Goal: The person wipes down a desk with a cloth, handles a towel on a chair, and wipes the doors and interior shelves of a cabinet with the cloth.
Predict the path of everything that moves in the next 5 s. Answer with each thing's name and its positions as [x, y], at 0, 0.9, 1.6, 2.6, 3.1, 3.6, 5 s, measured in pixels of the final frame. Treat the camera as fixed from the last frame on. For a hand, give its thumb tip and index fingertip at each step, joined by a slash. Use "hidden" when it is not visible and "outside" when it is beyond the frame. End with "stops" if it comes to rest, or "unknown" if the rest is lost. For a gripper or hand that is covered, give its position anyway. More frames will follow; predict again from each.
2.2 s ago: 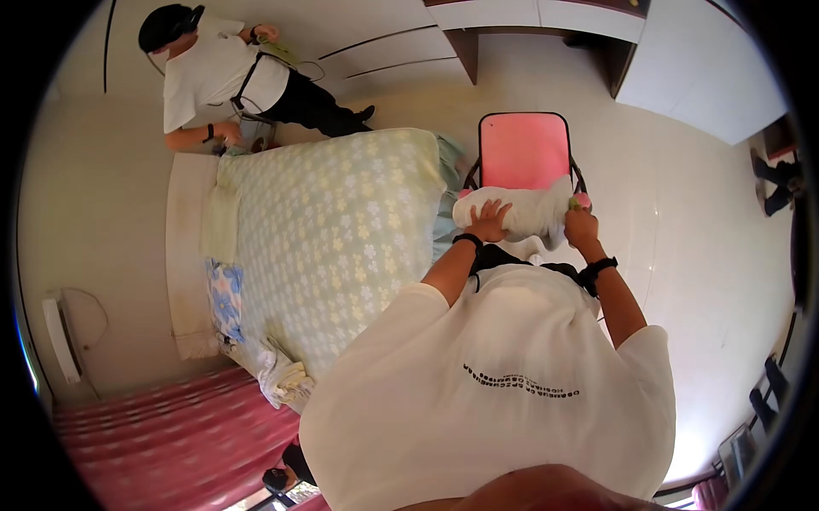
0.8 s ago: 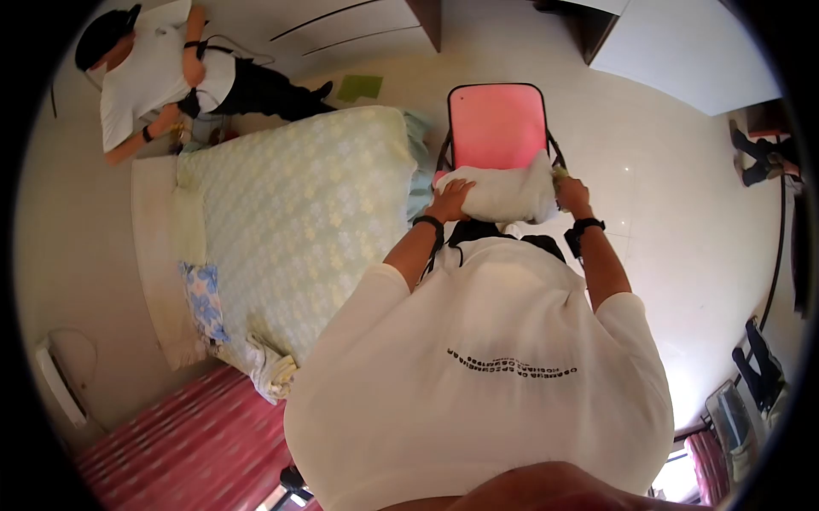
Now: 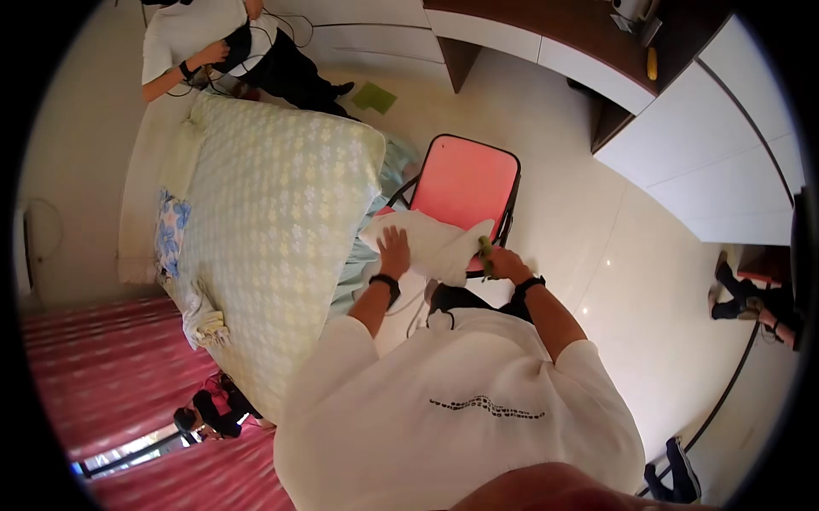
green cleaning cloth: [486, 252] [538, 160] [601, 50] [590, 38] [564, 27] [538, 19] [517, 20]
left hand: [404, 251]/[404, 232] [449, 277]/[443, 248] [526, 154]/[514, 156] [590, 39]/[585, 23] [579, 40]/[576, 27] [554, 31]/[554, 23] [527, 31]/[526, 25]
right hand: [490, 271]/[486, 260] [540, 166]/[535, 153] [602, 54]/[601, 42] [592, 44]/[589, 31] [584, 36]/[582, 33] [599, 63]/[607, 58] [599, 63]/[608, 59]

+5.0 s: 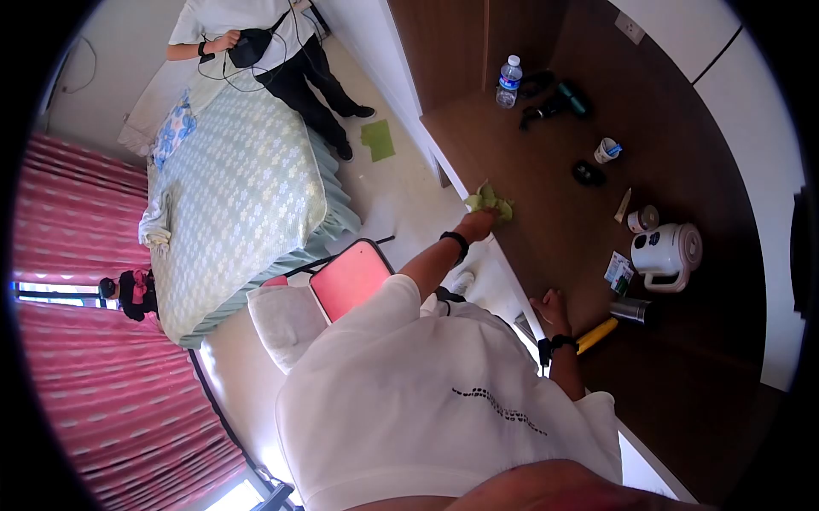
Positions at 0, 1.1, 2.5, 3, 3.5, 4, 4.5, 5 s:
green cleaning cloth: [489, 203] [487, 191] [529, 242] [511, 204] [477, 163] [555, 275] [497, 189] [532, 239]
left hand: [485, 224]/[496, 213] [493, 212]/[496, 200] [537, 262]/[534, 255] [514, 208]/[508, 199] [492, 168]/[471, 150] [544, 296]/[556, 271] [503, 204]/[494, 175] [529, 253]/[528, 223]

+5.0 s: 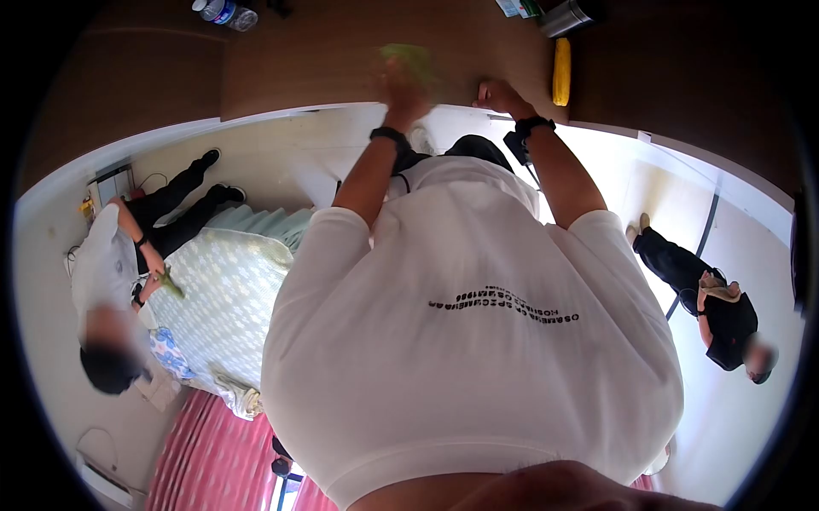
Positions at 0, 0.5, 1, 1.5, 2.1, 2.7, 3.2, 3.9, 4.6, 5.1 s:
green cleaning cloth: [408, 65] [388, 63] [367, 86] [529, 106] [545, 116] [447, 98] [233, 76] [111, 127] [82, 175] [78, 185]
left hand: [421, 78]/[388, 59] [414, 79]/[395, 56] [376, 90]/[365, 94] [528, 84]/[521, 97] [544, 109]/[540, 115] [433, 114]/[437, 110] [144, 399]/[121, 379] [83, 351]/[66, 326] [100, 185]/[99, 175] [86, 189]/[85, 181]
right hand: [474, 107]/[483, 101] [478, 111]/[485, 108] [556, 160]/[556, 159] [594, 162]/[593, 157] [587, 168]/[576, 143] [474, 109]/[465, 92] [246, 92]/[230, 48] [121, 134]/[102, 126] [92, 177]/[75, 172] [79, 198]/[71, 186]

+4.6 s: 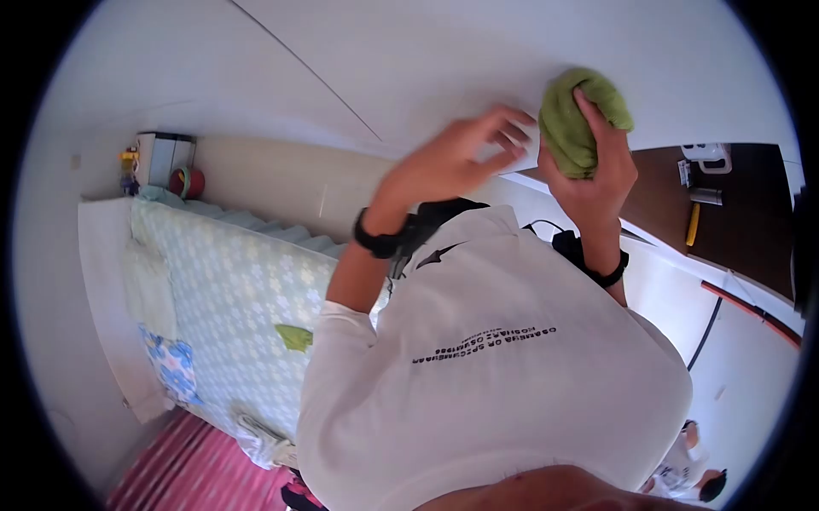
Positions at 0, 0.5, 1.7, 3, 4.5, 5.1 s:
green cleaning cloth: [582, 119] [276, 72] [200, 99] [135, 115] stops
left hand: [518, 154]/[525, 135] [289, 97]/[302, 80] [204, 112]/[217, 106] [136, 124]/[132, 122] [124, 129]/[121, 115] [123, 129]/[121, 118]
right hand: [555, 134]/[577, 91] [269, 99]/[259, 56] [196, 121]/[189, 100] [141, 127]/[134, 114] [137, 124]/[137, 115] [135, 125]/[135, 118]

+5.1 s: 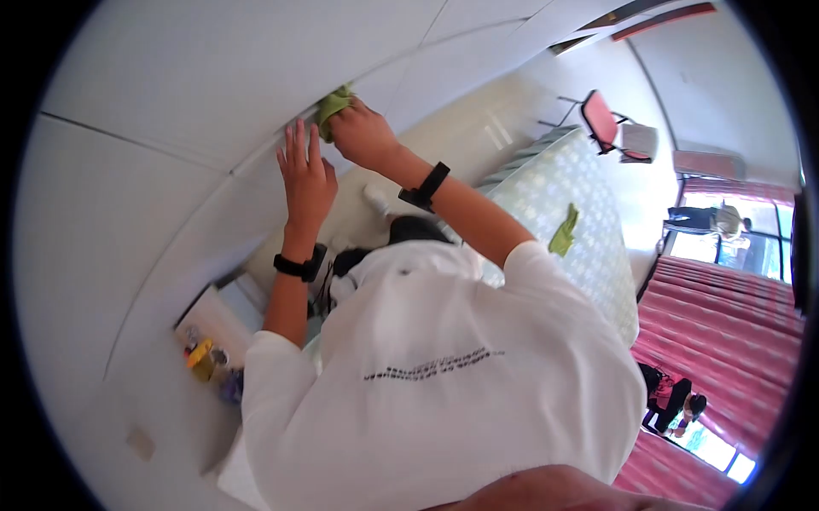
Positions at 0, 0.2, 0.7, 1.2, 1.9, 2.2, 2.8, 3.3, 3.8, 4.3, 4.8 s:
green cleaning cloth: [335, 110] [391, 81] [363, 92] [389, 79] [399, 221] [417, 261] [332, 220] [393, 267] [406, 294] [403, 303] [360, 303]
white cabinet door: [352, 156] [352, 156] [332, 157] [338, 151] [333, 205] [341, 228] [341, 227] [336, 233] [337, 237] [336, 244] [310, 248]
left hand: [318, 159]/[313, 125] [340, 145]/[332, 109] [310, 146]/[294, 114] [311, 143]/[298, 116] [347, 177]/[338, 177] [347, 179]/[337, 184] [339, 174]/[329, 180] [346, 180]/[332, 185] [347, 182]/[333, 185] [347, 186]/[333, 189] [332, 199]/[322, 200]
right hand: [338, 138]/[332, 125] [385, 103]/[382, 90] [367, 112]/[357, 101] [387, 105]/[384, 95] [409, 235]/[423, 227] [421, 259]/[446, 267] [327, 232]/[341, 231] [394, 262]/[409, 270] [404, 294]/[422, 298] [405, 301]/[410, 287] [358, 304]/[357, 286]

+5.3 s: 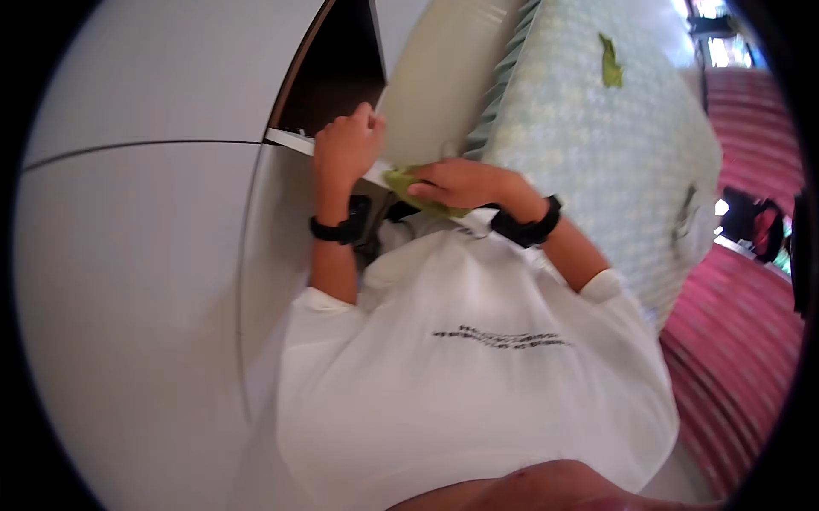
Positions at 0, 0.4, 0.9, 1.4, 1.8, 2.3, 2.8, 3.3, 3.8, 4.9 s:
green cleaning cloth: [415, 190] [451, 200] [458, 200] [437, 192] [414, 187] [437, 191] [494, 209] [385, 153] [452, 183] [413, 96]
white cabinet door: [375, 175] [391, 174] [397, 177] [387, 182] [380, 186] [387, 183] [374, 177] [394, 179] [391, 175] [396, 129]
left hand: [381, 117]/[365, 127] [382, 118]/[367, 128] [377, 120]/[361, 129] [373, 123]/[361, 131] [375, 127]/[366, 133] [387, 127]/[369, 130] [496, 228]/[508, 154] [367, 158]/[370, 135] [453, 177]/[436, 172] [413, 96]/[401, 90]
right hand: [410, 191]/[411, 183] [447, 216]/[450, 211] [448, 199]/[443, 200] [427, 191]/[413, 179] [409, 190]/[394, 180] [443, 216]/[424, 182] [483, 228]/[496, 187] [690, 278]/[730, 242] unknown

